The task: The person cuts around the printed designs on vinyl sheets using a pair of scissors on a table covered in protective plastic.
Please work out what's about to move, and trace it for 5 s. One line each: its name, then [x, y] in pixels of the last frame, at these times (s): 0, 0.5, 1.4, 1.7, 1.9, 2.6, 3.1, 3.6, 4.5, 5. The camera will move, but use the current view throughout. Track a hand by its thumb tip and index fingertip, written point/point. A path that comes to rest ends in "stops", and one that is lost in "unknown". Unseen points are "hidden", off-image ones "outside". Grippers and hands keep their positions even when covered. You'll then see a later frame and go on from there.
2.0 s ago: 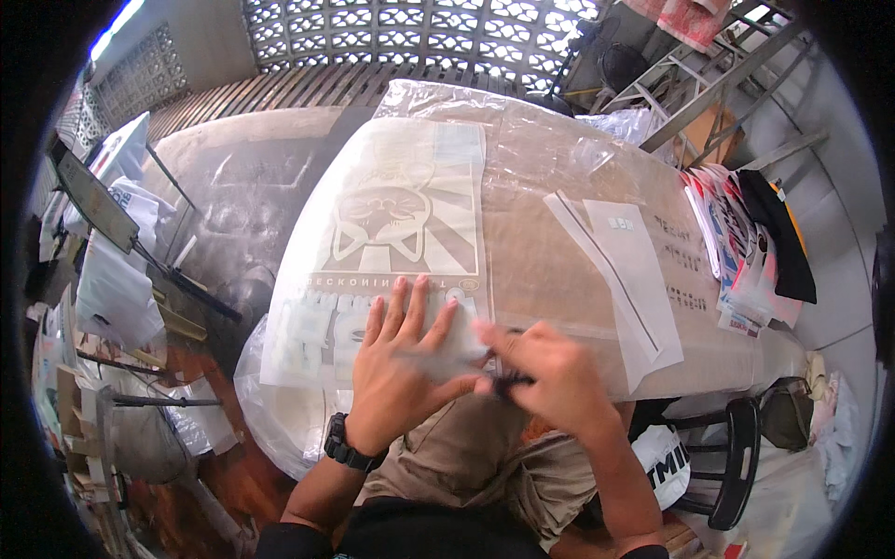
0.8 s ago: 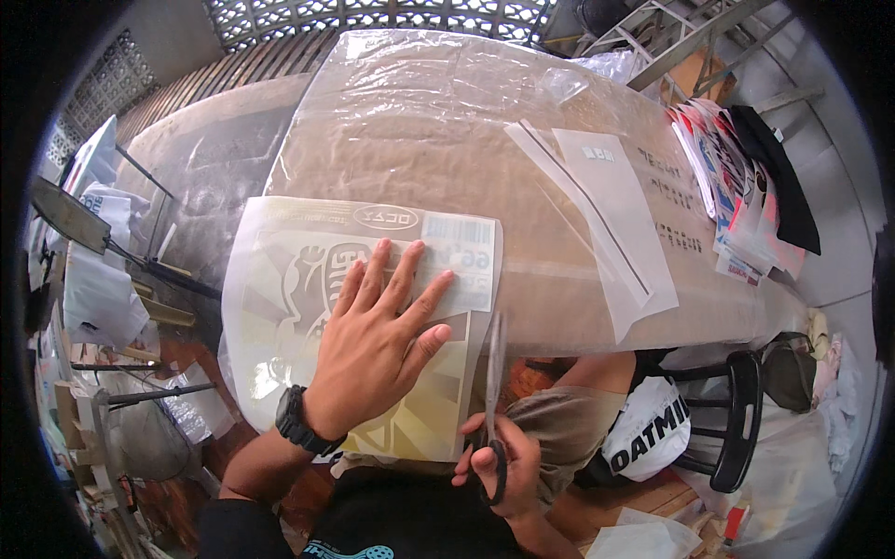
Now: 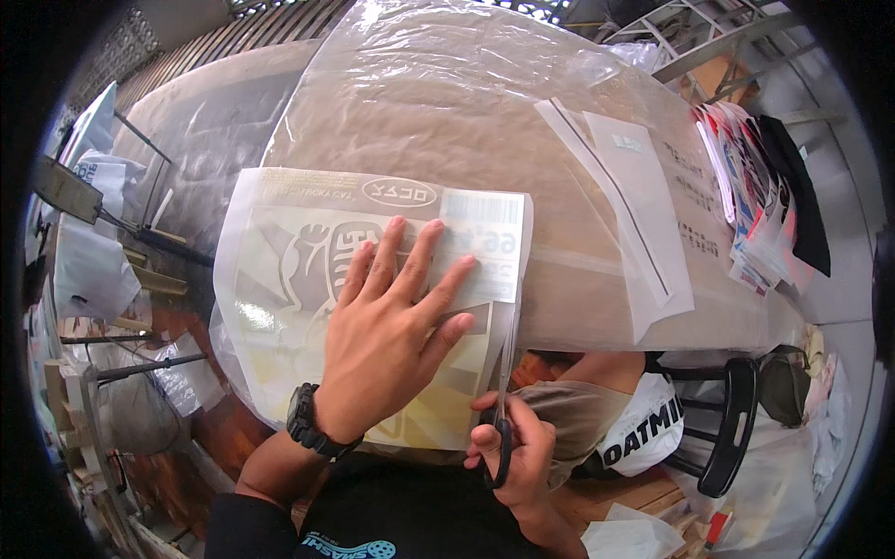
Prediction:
black-handled scissors: [501, 402] [505, 401] [512, 387] [513, 374] [517, 360] [522, 321] [587, 281] [541, 298] [581, 325] [564, 357]
large lucky-cat printed sheet: [371, 307] hidden hidden [369, 302] [368, 301] [366, 296] [376, 293] [381, 237] [428, 171] [430, 185]
thin translucent offcut strip: hidden hidden hidden hidden hidden hidden [530, 261] [530, 261] [530, 261] [528, 331]
right hand: [467, 427]/[477, 407] [474, 424]/[480, 411] [469, 411]/[523, 338] [476, 399]/[524, 324] [485, 390]/[527, 315] [490, 331]/[526, 284] [536, 291]/[580, 232] [555, 316]/[568, 270] [589, 336]/[586, 297] [586, 346]/[585, 314]

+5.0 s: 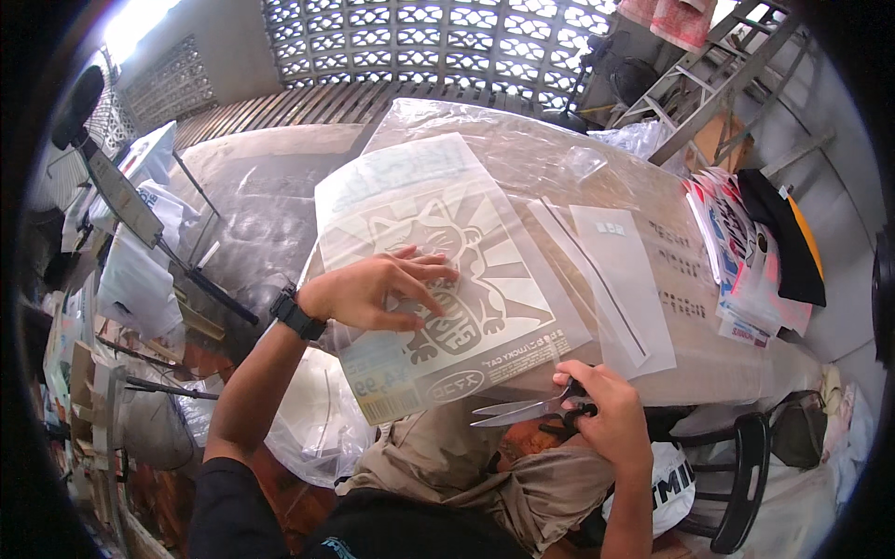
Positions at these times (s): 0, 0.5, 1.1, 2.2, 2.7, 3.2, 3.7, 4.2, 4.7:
black-handled scissors: [548, 407] [582, 448] [606, 457] [500, 467] [494, 456] [491, 457] [491, 455] [496, 423] [499, 380]
large lucky-cat printed sheet: [441, 268] [420, 273] [420, 273] [427, 259] [420, 262] [416, 264] [414, 262] stops
thin translucent offcut strip: [511, 379] [506, 434] hidden hidden hidden hidden hidden hidden hidden
left hand: [415, 328]/[439, 316] [500, 462]/[513, 413] [310, 371]/[308, 358] [473, 361]/[461, 297] [473, 359]/[461, 294] [483, 367]/[461, 295] [485, 379]/[460, 295] stops
right hand: [569, 399]/[564, 370] [507, 435]/[544, 406] [562, 478]/[574, 449] [478, 497]/[475, 470] [466, 480]/[470, 471] [457, 476]/[467, 473] [467, 488]/[504, 421] [474, 455]/[511, 387] [470, 385]/[509, 354]

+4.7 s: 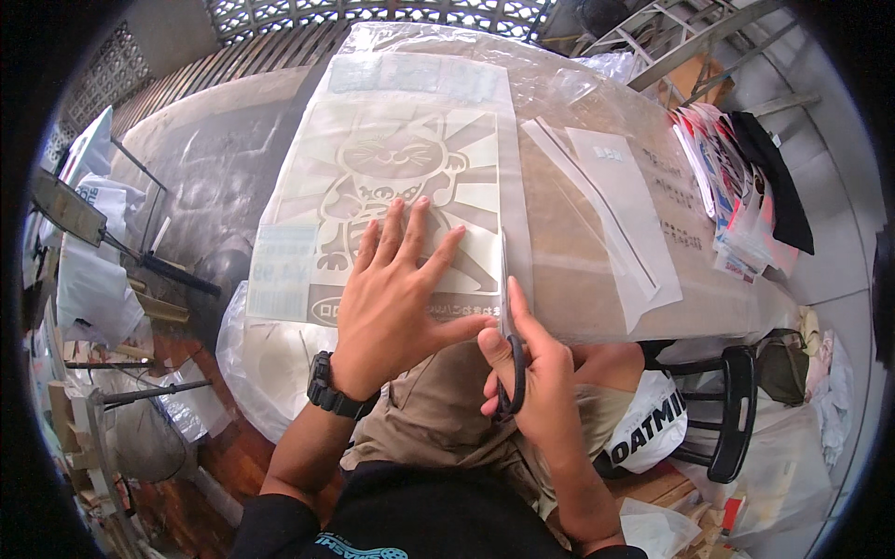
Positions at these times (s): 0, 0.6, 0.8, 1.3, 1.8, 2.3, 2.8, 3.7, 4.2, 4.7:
black-handled scissors: [506, 321] [508, 278] [507, 264] [508, 223] [506, 180] [504, 153] [500, 180] [500, 149] [498, 141] [510, 135]
large lucky-cat printed sheet: [394, 189] [387, 187] [387, 189] [389, 186] [388, 178] [388, 173] [375, 205] stops
left hand: [486, 322]/[457, 228] [486, 317]/[456, 229] [486, 321]/[457, 231] [489, 328]/[456, 232] [487, 327]/[457, 233] [488, 329]/[458, 234] [468, 380]/[444, 284] [467, 382]/[445, 290] stops
right hand: [479, 332]/[509, 291] [484, 283]/[509, 257] [483, 269]/[507, 248] [484, 214]/[505, 204] [478, 161]/[502, 163] [475, 135]/[500, 139] [472, 159]/[501, 161] [472, 123]/[498, 132] [472, 110]/[501, 125] [480, 109]/[505, 121]

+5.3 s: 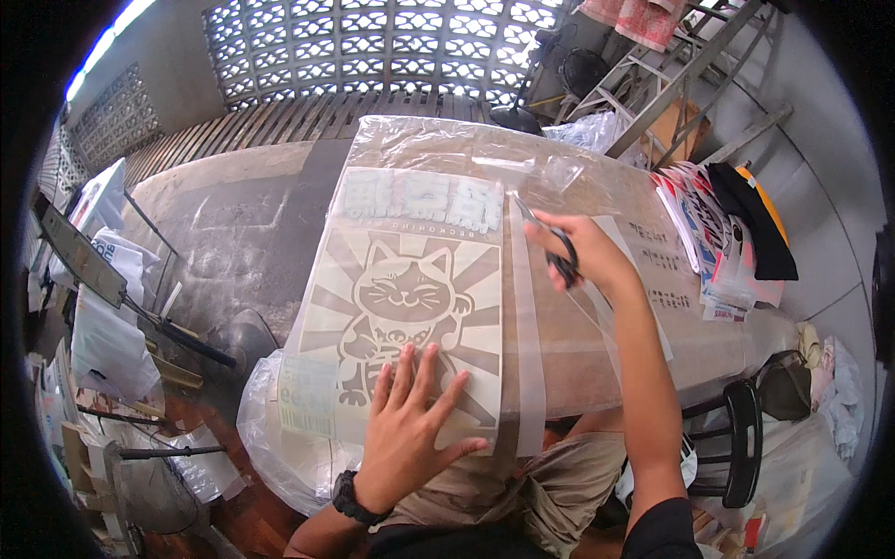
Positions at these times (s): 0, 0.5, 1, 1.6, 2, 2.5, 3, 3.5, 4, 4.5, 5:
black-handled scissors: [545, 235] [668, 369] [666, 407] [661, 464] [689, 459] [687, 429] [611, 454] [561, 467] [503, 467] [500, 470] [501, 462]
large lucky-cat printed sheet: [400, 310] [427, 312] stops
small sheet with yellow characters: [622, 259] [622, 259] [622, 259] [622, 259] [622, 259] [622, 259] [622, 259] [621, 330] [550, 369] [554, 363] [559, 363]
bunch of translucent strips with dark line: [593, 300] [593, 300] [593, 300] [591, 298] [486, 243] hidden hidden hidden hidden hidden hidden
left hand: [482, 443]/[463, 375] [495, 431]/[517, 416] [251, 456]/[238, 445] [563, 290]/[561, 260] [426, 217]/[442, 209] [279, 429]/[265, 421] [569, 224]/[558, 215] [560, 298]/[557, 244] [491, 407]/[466, 345] [498, 408]/[469, 334] [506, 409]/[477, 332]
right hand: [527, 228]/[536, 219] [653, 388]/[655, 347] [664, 423]/[663, 399] [646, 472]/[650, 452] [679, 466]/[677, 451] [680, 435]/[675, 419] [581, 486]/[597, 451] [553, 510]/[539, 479] [484, 497]/[483, 478] stops

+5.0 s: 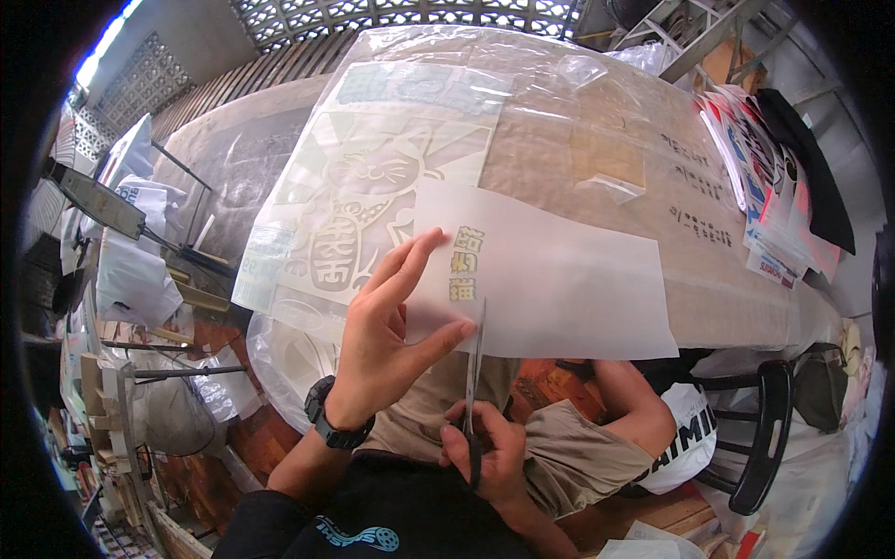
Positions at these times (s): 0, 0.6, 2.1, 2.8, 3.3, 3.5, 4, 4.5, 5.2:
black-handled scissors: [471, 398] [481, 373] [693, 254] [574, 344] [588, 331] [590, 327] [599, 319] [592, 284] [640, 355]
small sheet with yellow characters: [538, 277] [552, 289] [545, 198] [586, 168] [598, 170] [602, 169] [605, 173] [564, 170] [661, 173]
left hand: [470, 329]/[438, 227] [475, 342]/[450, 238] [446, 251]/[413, 115] [619, 247]/[606, 143] [630, 251]/[618, 139] [634, 252]/[622, 138] [634, 261]/[626, 151] [600, 232]/[585, 154] [601, 230]/[631, 180]
right hand: [437, 432]/[450, 416] [452, 403]/[456, 395] [615, 231]/[643, 210] [518, 370]/[541, 338] [530, 354]/[553, 333] [532, 352]/[556, 334] [541, 342]/[565, 325] [561, 295]/[563, 289] [574, 372]/[611, 327]

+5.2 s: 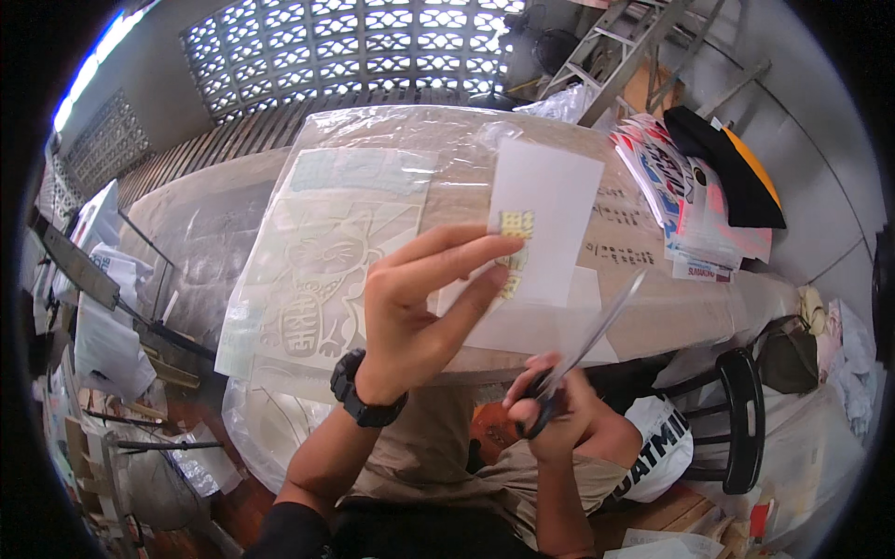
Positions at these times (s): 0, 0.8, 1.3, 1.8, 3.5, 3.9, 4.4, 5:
black-handled scissors: [562, 370] [511, 360] [521, 358] [530, 350] [597, 326] [540, 388] [519, 370] [521, 369]
small sheet with yellow characters: [538, 224] [546, 210] [562, 210] [567, 226] [496, 277] [496, 258] [499, 255] [503, 261]
left hand: [496, 279]/[508, 237] [510, 285]/[521, 213] [526, 289]/[533, 212] [530, 301]/[540, 224] [489, 289]/[493, 259] [513, 281]/[507, 245] [522, 289]/[505, 234] [524, 297]/[510, 238]
right hand: [507, 395]/[532, 353] [468, 384]/[485, 365] [481, 379]/[497, 364] [489, 374]/[505, 356] [542, 323]/[564, 299] [494, 439]/[506, 395] [473, 398]/[493, 376] [474, 396]/[494, 376]

